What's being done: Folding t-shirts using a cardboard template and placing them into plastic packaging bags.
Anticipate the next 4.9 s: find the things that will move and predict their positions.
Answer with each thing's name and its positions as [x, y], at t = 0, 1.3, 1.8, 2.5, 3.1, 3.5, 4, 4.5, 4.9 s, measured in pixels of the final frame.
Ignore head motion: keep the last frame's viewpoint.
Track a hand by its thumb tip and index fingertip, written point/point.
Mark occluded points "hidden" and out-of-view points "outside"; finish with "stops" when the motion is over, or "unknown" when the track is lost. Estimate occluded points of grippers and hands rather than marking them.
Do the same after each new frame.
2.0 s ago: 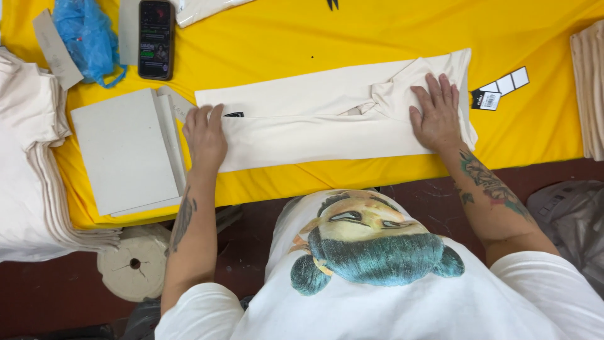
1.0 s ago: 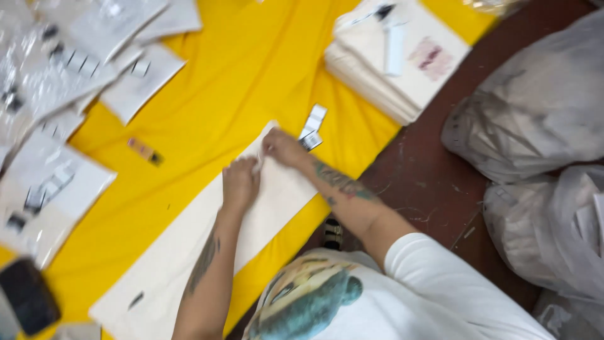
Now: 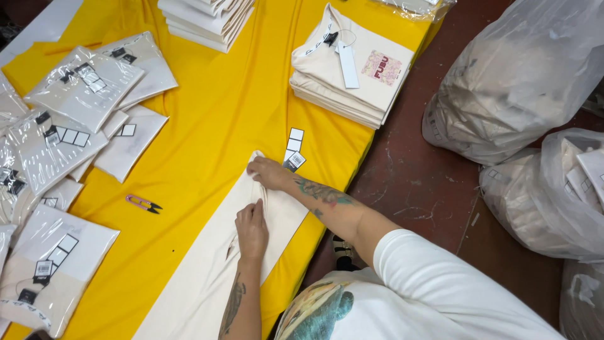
cream t-shirt with pink FUBU print and hang tags: [219, 257] [235, 231] [269, 186] [270, 187] [268, 189] [269, 191] [268, 189] [265, 191] [270, 194]
left hand: [259, 212]/[260, 200] [157, 263]/[169, 256] [302, 152]/[293, 149] [267, 258]/[271, 249] [281, 246]/[287, 230] [279, 219]/[274, 206] [292, 222]/[286, 212] [304, 224]/[297, 203] [237, 243]/[209, 243]
right hand: [252, 178]/[251, 175] [265, 281]/[249, 257] [271, 275]/[262, 260] [318, 150]/[325, 151] [308, 151]/[310, 147] [289, 170]/[285, 166] [326, 143]/[334, 134] [311, 174]/[308, 164] [279, 190]/[270, 175]

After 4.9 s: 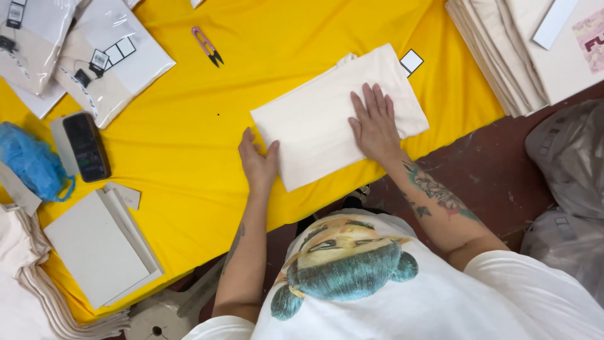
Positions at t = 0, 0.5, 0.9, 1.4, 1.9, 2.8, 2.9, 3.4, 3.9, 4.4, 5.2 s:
cream t-shirt with pink FUBU print and hang tags: [338, 115] [333, 95] [286, 143] [281, 147] [277, 142] [283, 145] [282, 145] [269, 150] [264, 145] [261, 145] [300, 139]
left hand: [277, 143]/[251, 128] [293, 103]/[292, 93] [233, 167]/[256, 164] [238, 173]/[239, 174] [304, 148]/[301, 126] [316, 127]/[297, 118] [314, 127]/[307, 122] [295, 120]/[298, 119] [318, 165]/[329, 162] [331, 166]/[336, 166] [262, 181]/[265, 175]
right hand: [350, 117]/[352, 94] [381, 101]/[380, 96] [415, 117]/[389, 116] [350, 125]/[357, 120] [350, 127]/[354, 123] [334, 125]/[334, 103] [331, 128]/[326, 95] [314, 139]/[299, 131] [329, 165]/[312, 142] [309, 158]/[303, 138] [320, 93]/[325, 74]

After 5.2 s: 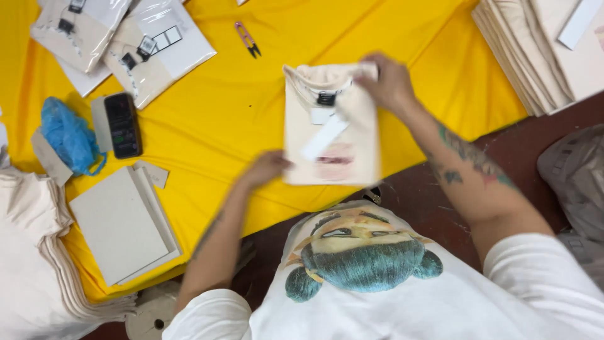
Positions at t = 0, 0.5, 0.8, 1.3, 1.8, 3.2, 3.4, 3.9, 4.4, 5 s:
cream t-shirt with pink FUBU print and hang tags: [331, 125] [343, 109] [343, 103] [344, 102] [344, 100] [354, 105] [354, 105] [358, 102] stops
left hand: [291, 164]/[293, 159] [280, 158]/[285, 152] [298, 151]/[298, 145] [299, 146]/[298, 143] [301, 161]/[301, 159] [329, 144]/[337, 134] [324, 139]/[333, 128] [299, 77]/[302, 83] [292, 71]/[289, 65] [310, 126]/[303, 113]
right hand: [355, 80]/[361, 64] [305, 153]/[299, 127] [320, 135]/[323, 118] [329, 121]/[330, 106] [330, 119]/[331, 103] [313, 163]/[312, 161] [315, 159]/[315, 154] [299, 147]/[302, 117] [302, 160]/[299, 125] [390, 105]/[397, 92]

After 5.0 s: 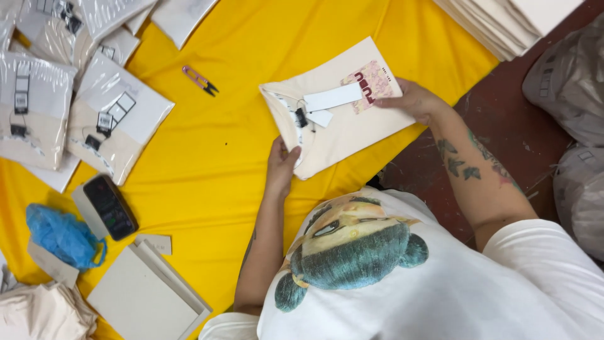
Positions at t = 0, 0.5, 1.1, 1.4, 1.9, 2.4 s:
cream t-shirt with pink FUBU print and hang tags: [338, 107] [427, 1] outside outside outside outside
left hand: [299, 147]/[288, 135] [337, 30]/[326, 5] outside outside outside outside
right hand: [373, 101]/[374, 84] [482, 45]/[487, 18] outside outside outside outside

